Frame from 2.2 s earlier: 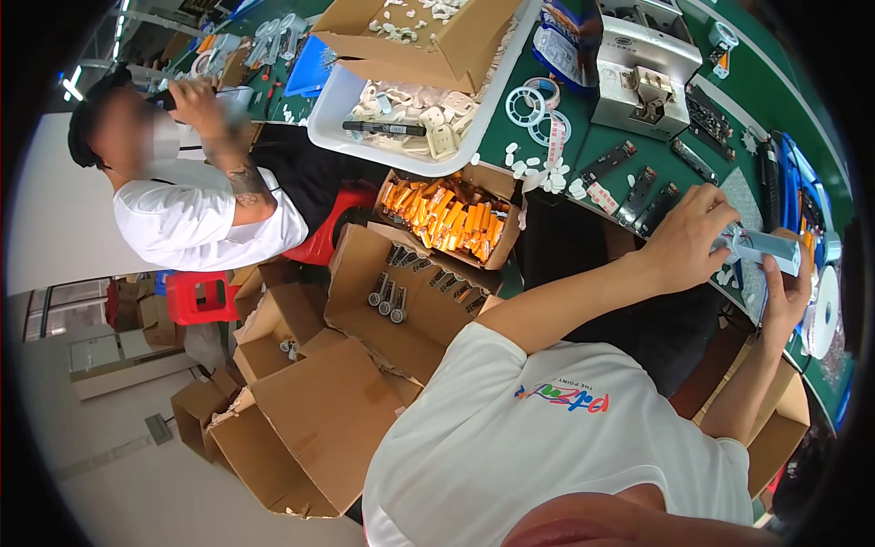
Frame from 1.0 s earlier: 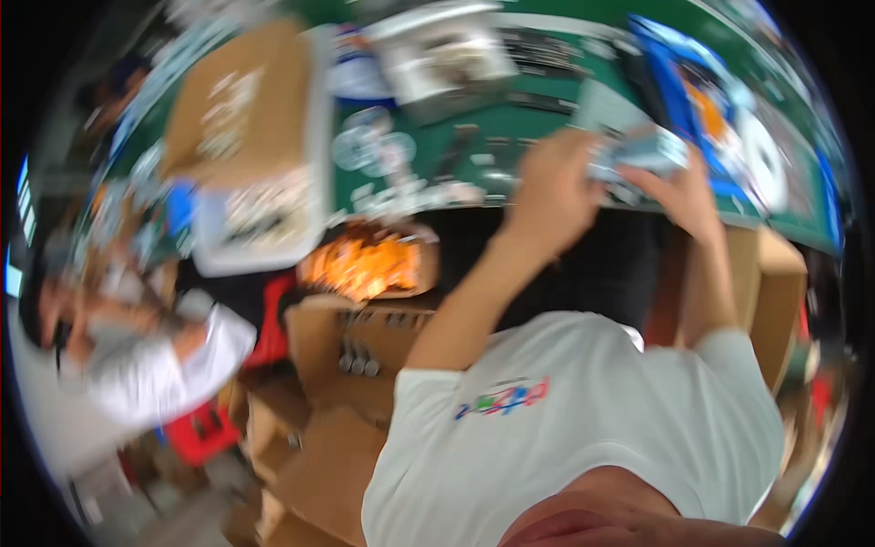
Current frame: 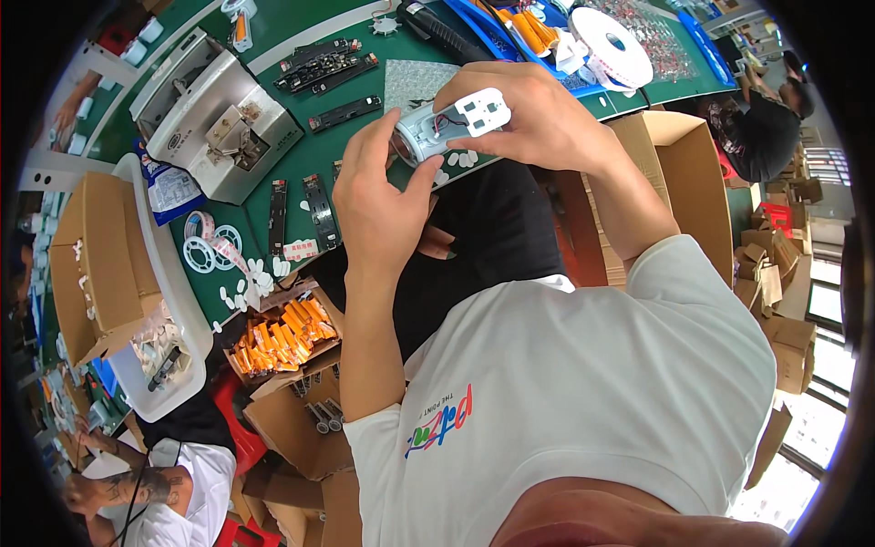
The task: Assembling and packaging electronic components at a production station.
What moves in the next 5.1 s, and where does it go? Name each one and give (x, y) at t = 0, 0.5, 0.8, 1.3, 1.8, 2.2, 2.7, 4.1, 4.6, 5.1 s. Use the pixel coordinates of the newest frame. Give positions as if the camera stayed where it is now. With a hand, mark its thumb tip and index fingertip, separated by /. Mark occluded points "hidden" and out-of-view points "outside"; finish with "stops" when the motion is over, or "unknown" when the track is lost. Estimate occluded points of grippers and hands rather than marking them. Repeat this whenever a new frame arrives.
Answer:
light blue handheld fan housing: (448, 126) (449, 129) (439, 132) (432, 118) (393, 124) (417, 120) (445, 113) (429, 117) (430, 126) (437, 125)
black electric screwdriver: (446, 34) (446, 34) (446, 34) (446, 34) (446, 34) (440, 32) (616, 9) hidden hidden (634, 10)
left hand: (429, 164)/(399, 118) (435, 170)/(408, 114) (436, 173)/(408, 120) (432, 170)/(402, 116) (405, 164)/(369, 127) (416, 161)/(388, 124) (435, 148)/(417, 114) (426, 147)/(411, 118) stops
right hand: (464, 141)/(448, 110) (466, 145)/(451, 113) (466, 151)/(454, 121) (456, 140)/(444, 114) (492, 45)/(490, 30) (456, 47)/(464, 27) outside unknown

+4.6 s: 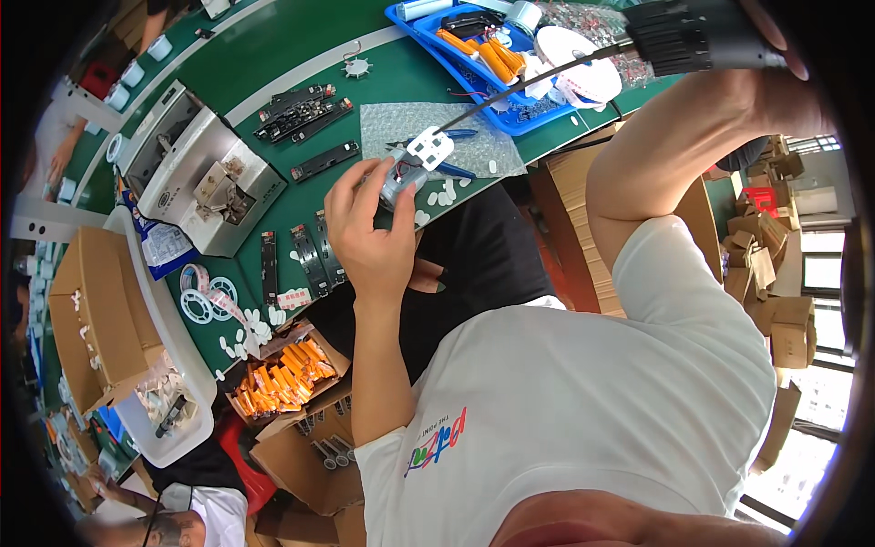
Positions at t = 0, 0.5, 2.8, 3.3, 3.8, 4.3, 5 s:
black electric screwdriver: hidden (606, 50) (529, 72) (514, 74) (533, 67) (525, 76) (596, 30)

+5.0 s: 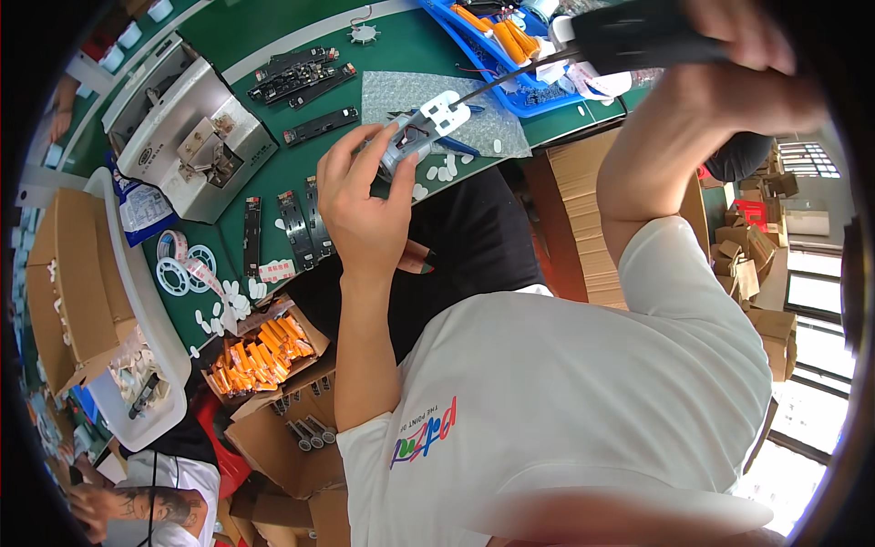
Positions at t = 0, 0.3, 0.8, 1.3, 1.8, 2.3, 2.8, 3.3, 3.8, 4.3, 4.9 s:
light blue handheld fan housing: (420, 133) (382, 110) (353, 139) (363, 156) (401, 173) (438, 180) (442, 178) (433, 149) (411, 151) (399, 147) (399, 147)
black electric screwdriver: (633, 26) (657, 19) (434, 57) (440, 53) stops
left hand: (412, 161)/(401, 129) (391, 158)/(368, 123) (321, 184)/(302, 146) (331, 182)/(328, 142) (358, 205)/(359, 157) (383, 214)/(384, 169) (416, 199)/(417, 163) (358, 144)/(356, 132) (364, 138)/(364, 119) (358, 357)/(356, 357) (256, 341)/(249, 345)

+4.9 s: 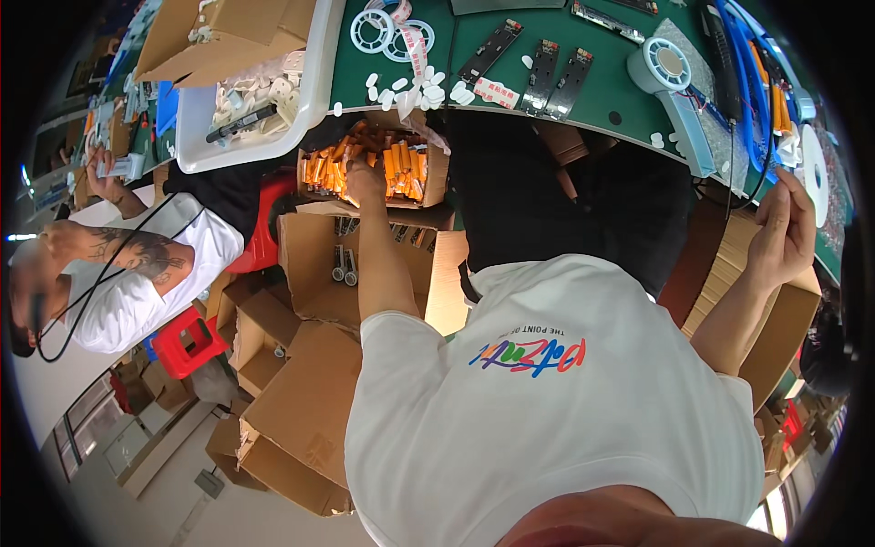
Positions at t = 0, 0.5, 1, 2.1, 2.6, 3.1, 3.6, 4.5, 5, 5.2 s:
orange cylindrical battery: hidden (341, 167) (412, 210) (724, 171) (775, 246) (824, 260) (797, 297) (801, 230) (787, 212) (786, 215)
large white foam tape roll: (815, 175) (815, 175) (815, 175) (815, 175) (806, 162) hidden hidden (838, 331) (839, 274) (833, 261)
left hand: (375, 158)/(365, 158) (335, 165)/(342, 162) (390, 191)/(401, 161) (727, 173)/(725, 136) (778, 251)/(778, 233) (827, 267)/(831, 251) (793, 305)/(804, 293) (804, 233)/(811, 209) (780, 234)/(793, 206) (788, 232)/(800, 200)
right hand: (780, 189)/(778, 169) (781, 187)/(779, 165) (664, 240)/(672, 202) (753, 230)/(755, 221) (791, 192)/(800, 164) unknown

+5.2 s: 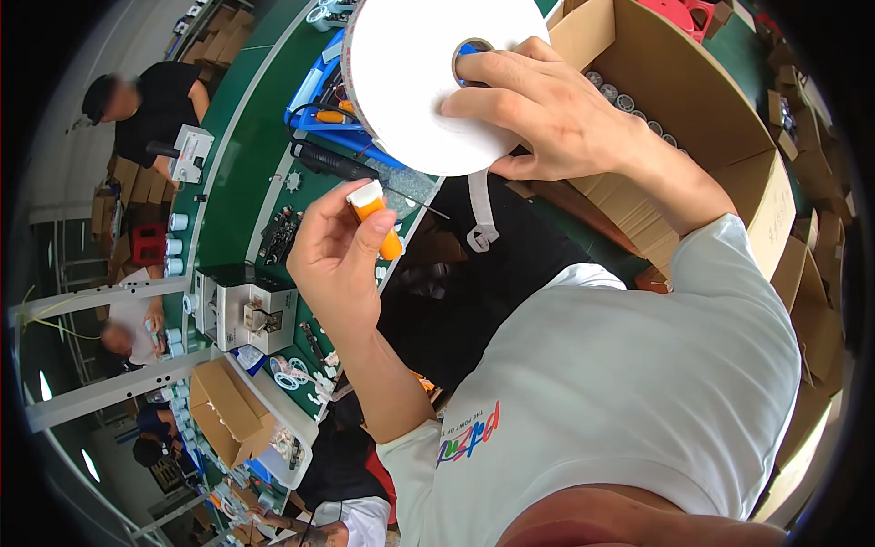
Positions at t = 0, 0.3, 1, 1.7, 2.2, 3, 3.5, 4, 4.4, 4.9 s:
orange cylindrical battery: (376, 220) (375, 219) (376, 214) (373, 198) (349, 189) (335, 191) (328, 188) (327, 182) (219, 244) (327, 253)
large white foam tape roll: (451, 71) (444, 78) (440, 87) (427, 83) (440, 71) (432, 67) (421, 58) (405, 58) (479, 21) outside
left hand: (395, 212)/(370, 182) (396, 215)/(367, 191) (394, 208)/(362, 196) (363, 195)/(348, 190) (322, 194)/(322, 183) (326, 192)/(322, 178) (316, 197)/(318, 174) (310, 197)/(324, 169) (211, 273)/(206, 236) (329, 267)/(305, 235)
right hand: (501, 145)/(450, 108) (502, 138)/(447, 115) (499, 142)/(443, 131) (479, 151)/(416, 129) (465, 158)/(413, 108) (435, 160)/(398, 96) (426, 150)/(384, 94) (410, 132)/(375, 97) (494, 53)/outside outside

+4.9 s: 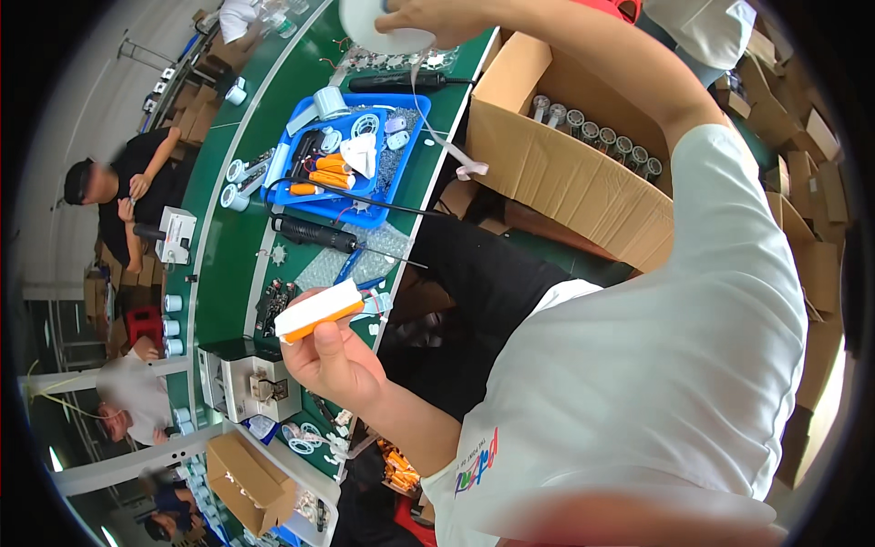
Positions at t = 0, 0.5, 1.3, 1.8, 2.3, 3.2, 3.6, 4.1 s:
light blue handheld fan housing: (366, 306) (366, 306) (366, 306) (366, 306) (366, 306) (323, 326) (329, 329) (331, 332)
orange cylindrical battery: (320, 313) (336, 318) (303, 298) (332, 283) (388, 215) (349, 282) (352, 293) (356, 293)
large white foam tape roll: (387, 19) (418, 36) (403, 83) stops
left hand: (324, 326)/(298, 299) (335, 331)/(316, 300) (298, 320)/(299, 283) (339, 302)/(326, 267) (340, 331)/(309, 323) (330, 310)/(326, 313) (331, 301)/(326, 305) (332, 300)/(327, 304)
right hand: (417, 41)/(399, 25) (364, 25)/(389, 28) (376, 267)/(348, 242) (347, 288)/(319, 261) (394, 210)/(366, 193) (351, 286)/(339, 272) (351, 292)/(341, 284) (361, 293)/(350, 284)

